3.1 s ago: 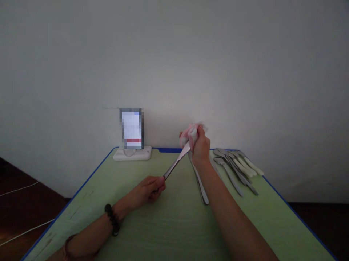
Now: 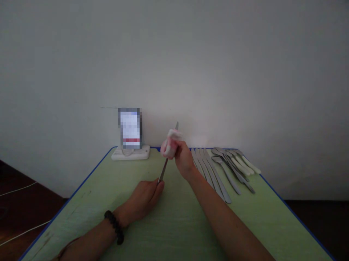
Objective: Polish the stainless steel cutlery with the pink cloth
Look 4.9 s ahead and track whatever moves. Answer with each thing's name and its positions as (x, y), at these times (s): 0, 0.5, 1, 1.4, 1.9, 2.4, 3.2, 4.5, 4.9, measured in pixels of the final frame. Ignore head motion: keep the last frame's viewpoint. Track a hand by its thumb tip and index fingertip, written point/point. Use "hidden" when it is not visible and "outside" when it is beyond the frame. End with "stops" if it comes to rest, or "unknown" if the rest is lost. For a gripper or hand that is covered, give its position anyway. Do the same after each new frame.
stainless steel table knife: (166, 162) (166, 167) (168, 166) (171, 167) (176, 166) (180, 166) (181, 165) (167, 158) (162, 171)
pink and white cloth: hidden (168, 151) (169, 149) (175, 146) (182, 146) (190, 142) (192, 141) (163, 157) (154, 173)
left hand: (163, 182)/(161, 193) (165, 186)/(160, 198) (165, 186)/(162, 194) (166, 188)/(162, 194) (166, 190)/(163, 195) (167, 192)/(163, 197) (167, 191)/(163, 196) (147, 169)/(147, 184) (149, 169)/(141, 183)

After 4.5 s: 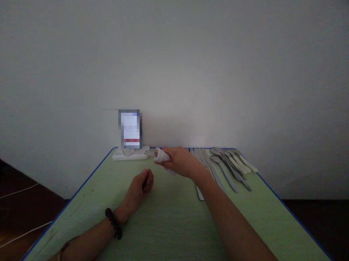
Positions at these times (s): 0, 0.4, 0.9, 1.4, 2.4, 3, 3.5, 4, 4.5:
stainless steel table knife: (166, 157) (162, 170) (167, 170) (162, 162) (173, 155) (173, 159) (173, 157) (171, 159) (170, 156)
pink and white cloth: (162, 156) (154, 172) (158, 171) (149, 166) (180, 151) (186, 154) (191, 150) (177, 157) (175, 154)
left hand: (147, 168)/(147, 182) (148, 167)/(142, 181) (151, 166)/(141, 180) (144, 164)/(137, 175) (148, 165)/(138, 176) stops
right hand: (157, 162)/(159, 158) (155, 173)/(156, 172) (161, 181)/(163, 173) (153, 166)/(147, 162) (187, 150)/(177, 148) (192, 156)/(182, 154) (198, 151)/(186, 149) (183, 156)/(172, 155) (180, 152)/(170, 150)

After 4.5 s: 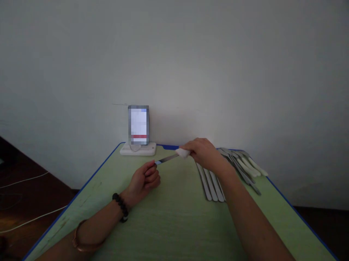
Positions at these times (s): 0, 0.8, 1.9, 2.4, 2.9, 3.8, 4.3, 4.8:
stainless steel table knife: (178, 154) (180, 150) (169, 158) (182, 164) (170, 156) (178, 162) (185, 165) (173, 164)
pink and white cloth: (183, 152) (173, 148) (166, 154) (195, 138) (167, 153) (188, 144) (200, 139) (173, 151)
left hand: (155, 160)/(146, 174) (164, 165)/(161, 173) (169, 170)/(164, 183) (172, 178)/(166, 193) (169, 168)/(165, 182) (174, 178)/(168, 189) (174, 184)/(168, 191) (170, 180)/(167, 188)
right hand: (188, 151)/(178, 148) (174, 152)/(166, 148) (170, 145)/(168, 160) (204, 128)/(195, 138) (170, 144)/(168, 156) unknown

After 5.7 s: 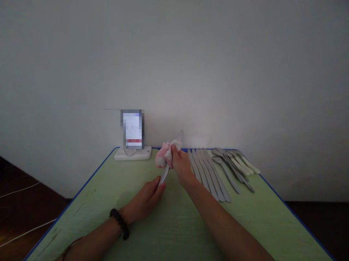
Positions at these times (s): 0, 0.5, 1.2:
stainless steel table knife: (167, 167) (178, 169) (134, 174)
left hand: (166, 183)/(163, 192) (169, 192)/(163, 203) (130, 182)/(136, 194)

